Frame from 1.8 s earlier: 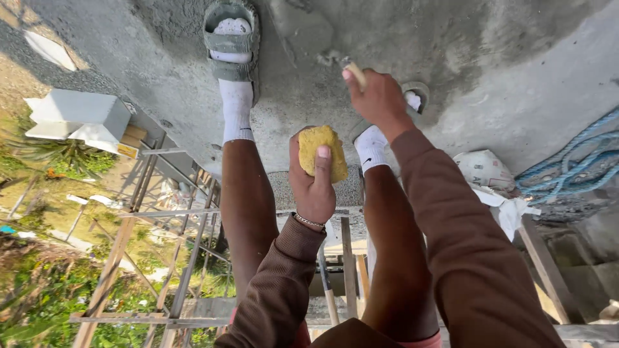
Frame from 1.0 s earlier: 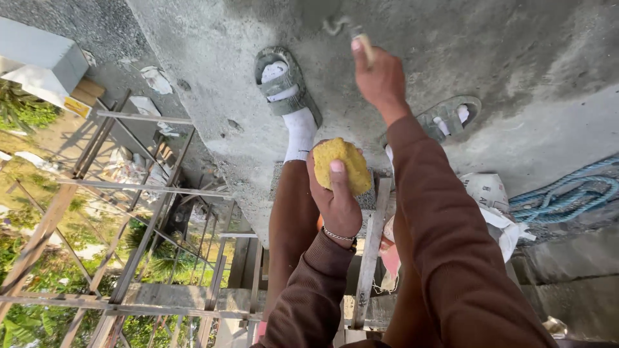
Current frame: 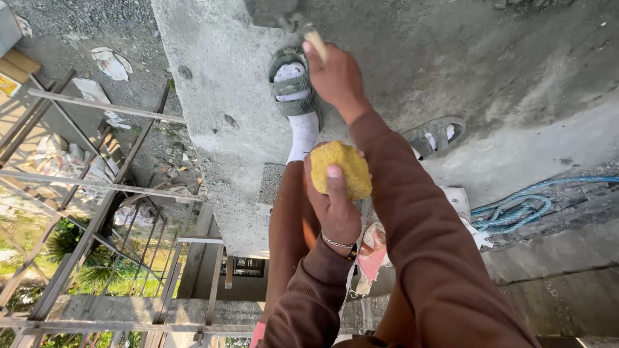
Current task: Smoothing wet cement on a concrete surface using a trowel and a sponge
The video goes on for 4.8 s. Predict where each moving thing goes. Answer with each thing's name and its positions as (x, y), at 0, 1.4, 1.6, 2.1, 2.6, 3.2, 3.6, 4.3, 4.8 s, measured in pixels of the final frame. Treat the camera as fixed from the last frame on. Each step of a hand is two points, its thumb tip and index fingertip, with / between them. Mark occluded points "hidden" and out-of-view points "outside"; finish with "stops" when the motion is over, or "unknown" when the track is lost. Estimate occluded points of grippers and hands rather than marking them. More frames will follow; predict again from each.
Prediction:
yellow sponge: (340, 170) (328, 158) (330, 157) (343, 153) (311, 151) (387, 151) (402, 158) (380, 151) (378, 142)
wooden-handled trowel: (301, 25) outside outside outside outside outside (370, 35) (385, 22) (443, 42)
left hand: (328, 166)/(332, 143) (315, 153)/(319, 129) (320, 154)/(323, 131) (333, 148)/(335, 129) (308, 147)/(298, 131) (399, 155)/(391, 117) (411, 166)/(423, 132) (378, 157)/(394, 108) (373, 150)/(390, 100)
right hand: (315, 43)/(326, 53) outside outside/(373, 20) (449, 10)/(438, 42) outside/(505, 24) (335, 11)/(337, 25) (373, 82)/(364, 77) (385, 61)/(374, 77) (424, 80)/(415, 90)

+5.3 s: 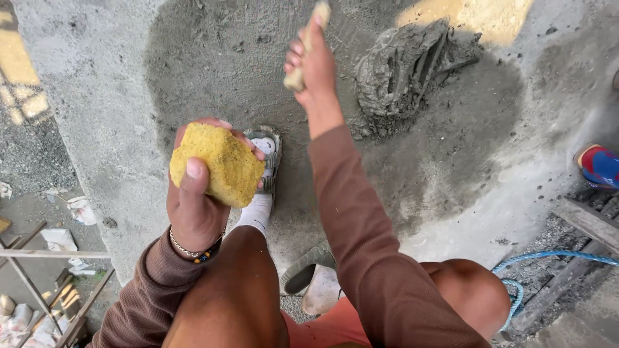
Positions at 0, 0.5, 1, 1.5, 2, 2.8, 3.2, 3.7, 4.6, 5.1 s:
yellow sponge: (218, 163) (217, 171) (211, 190) (220, 193) (215, 192) (213, 188) (201, 183) (202, 165) (205, 176) (194, 171)
wooden-handled trowel: (320, 12) (341, 15) (499, 30) (540, 15) (497, 24) (529, 51) (472, 61) (426, 45) (467, 117) (397, 89)
left hand: (197, 160)/(223, 124) (194, 170)/(224, 135) (191, 191)/(217, 152) (212, 192)/(228, 163) (203, 188)/(223, 162) (198, 180)/(223, 154) (180, 177)/(208, 149) (179, 159)/(210, 135) (175, 167)/(210, 139) (162, 163)/(200, 134)
right hand: (317, 23)/(299, 28) (354, 8)/(335, 20) (487, 54)/(494, 52) (538, 42)/(556, 20) (518, 50)/(523, 40) (547, 83)/(554, 70) (475, 109)/(478, 101) (458, 78)/(461, 68) (459, 166)/(462, 158) (406, 134)/(416, 118)

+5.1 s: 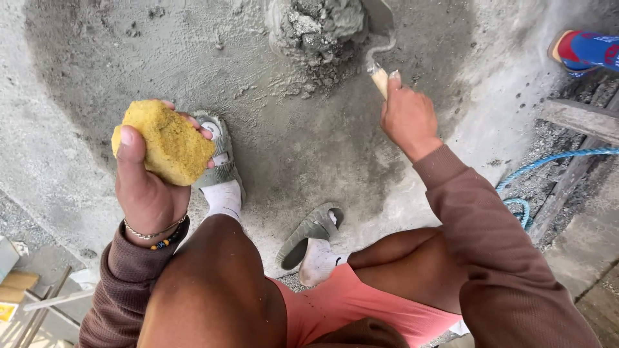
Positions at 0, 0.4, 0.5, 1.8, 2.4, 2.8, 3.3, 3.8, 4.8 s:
yellow sponge: (163, 142) (156, 140) (165, 143) (184, 130) (182, 125) (167, 128) (182, 125) (174, 129) (175, 129)
wooden-handled trowel: (378, 48) (367, 73) (336, 95) (347, 96) (354, 88) (361, 89) (290, 101) (345, 74) (375, 87)
left hand: (123, 133)/(167, 104) (113, 134)/(160, 104) (127, 130)/(169, 104) (153, 114)/(190, 96) (151, 113)/(190, 95) (132, 113)/(176, 94) (144, 113)/(189, 92) (137, 117)/(183, 96) (133, 120)/(184, 95)
right hand: (393, 96)/(401, 78) (380, 121)/(388, 106) (362, 124)/(364, 117) (361, 124)/(350, 137) (358, 118)/(363, 130) (368, 124)/(373, 138) (309, 144)/(313, 133) (370, 91)/(385, 117) (387, 114)/(385, 134)

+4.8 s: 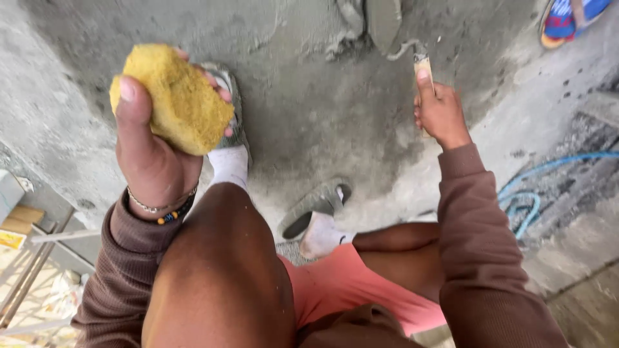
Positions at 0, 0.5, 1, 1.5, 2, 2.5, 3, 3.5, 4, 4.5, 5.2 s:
yellow sponge: (172, 99) (176, 100) (158, 92) (161, 105) (148, 99) (154, 106) (148, 101) (126, 100) (115, 99) (91, 105) (113, 114)
wooden-handled trowel: (406, 45) (404, 46) (403, 8) (388, 10) outside outside outside outside outside (316, 21) outside
left hand: (118, 89)/(181, 56) (124, 84)/(185, 50) (103, 89)/(166, 48) (114, 94)/(166, 60) (102, 89)/(147, 52) (115, 89)/(157, 58) (105, 88)/(146, 55) (80, 93)/(130, 61) (61, 98)/(121, 62) (27, 98)/(88, 58) (54, 109)/(116, 72)
right hand: (418, 78)/(414, 101) (416, 69)/(405, 79) (412, 40)/(401, 76) (401, 52)/(392, 82) outside outside (361, 36)/(354, 16) (315, 14)/(310, 8) (338, 36)/(326, 54) (331, 83)/(323, 79) (273, 24)/(272, 32)

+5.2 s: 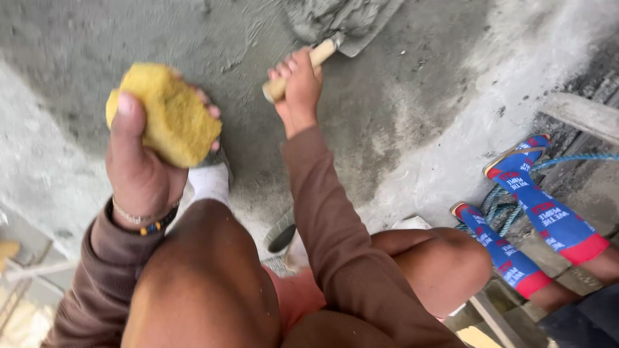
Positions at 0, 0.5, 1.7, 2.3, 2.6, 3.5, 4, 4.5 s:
yellow sponge: (163, 114) (137, 111) (131, 110) (139, 95) (144, 101) (140, 88) (148, 82) (141, 87)
wooden-handled trowel: (340, 38) (387, 55) (356, 42) (353, 32) (345, 56) (335, 93) (344, 122) outside
left hand: (120, 101)/(173, 75) (82, 95)/(145, 65) (71, 94)/(137, 64) (81, 83)/(148, 56) (87, 86)/(151, 63) (81, 64)/(145, 42) (93, 62)/(155, 37) (88, 74)/(153, 48)
right hand: (302, 57)/(300, 64) (355, 103)/(360, 88) (358, 102)/(361, 86) (368, 73)/(380, 44) (354, 99)/(364, 78) (346, 134)/(352, 117) (321, 148)/(322, 139) (354, 45)/(357, 33)

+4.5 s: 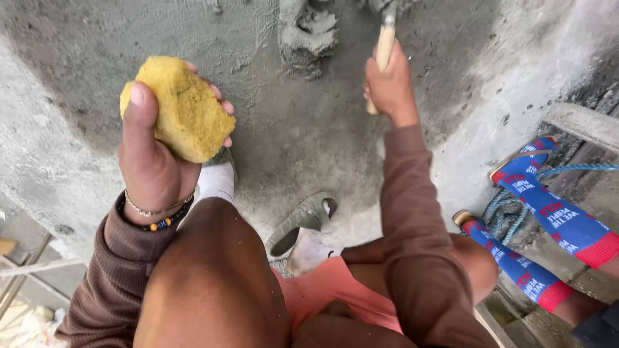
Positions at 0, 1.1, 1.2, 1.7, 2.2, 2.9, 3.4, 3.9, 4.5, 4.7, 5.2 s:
yellow sponge: (178, 108) (176, 102) (178, 90) (194, 99) (191, 102) (196, 109) (185, 106) (171, 109) (174, 96) (175, 93) (180, 95)
wooden-handled trowel: (390, 13) (347, 100) (365, 101) (317, 101) (374, 66) (364, 69) (372, 49) (350, 114) (388, 28) (378, 39) (340, 82)
left hand: (136, 98)/(189, 71) (132, 81)/(188, 56) (135, 77)/(192, 54) (152, 84)/(208, 60) (152, 88)/(205, 66) (155, 90)/(204, 67) (146, 91)/(198, 68) (131, 92)/(185, 69) (131, 83)/(191, 63) (132, 77)/(193, 56) (136, 76)/(193, 57)
right hand: (370, 65)/(374, 53) (348, 150)/(357, 131) (354, 158)/(361, 141) (345, 133)/(356, 132) (388, 105)/(386, 117) (347, 109)/(350, 109) (360, 104)/(360, 99) (330, 161)/(332, 152) (357, 75)/(362, 69) (359, 91)/(373, 72) (336, 125)/(352, 104)

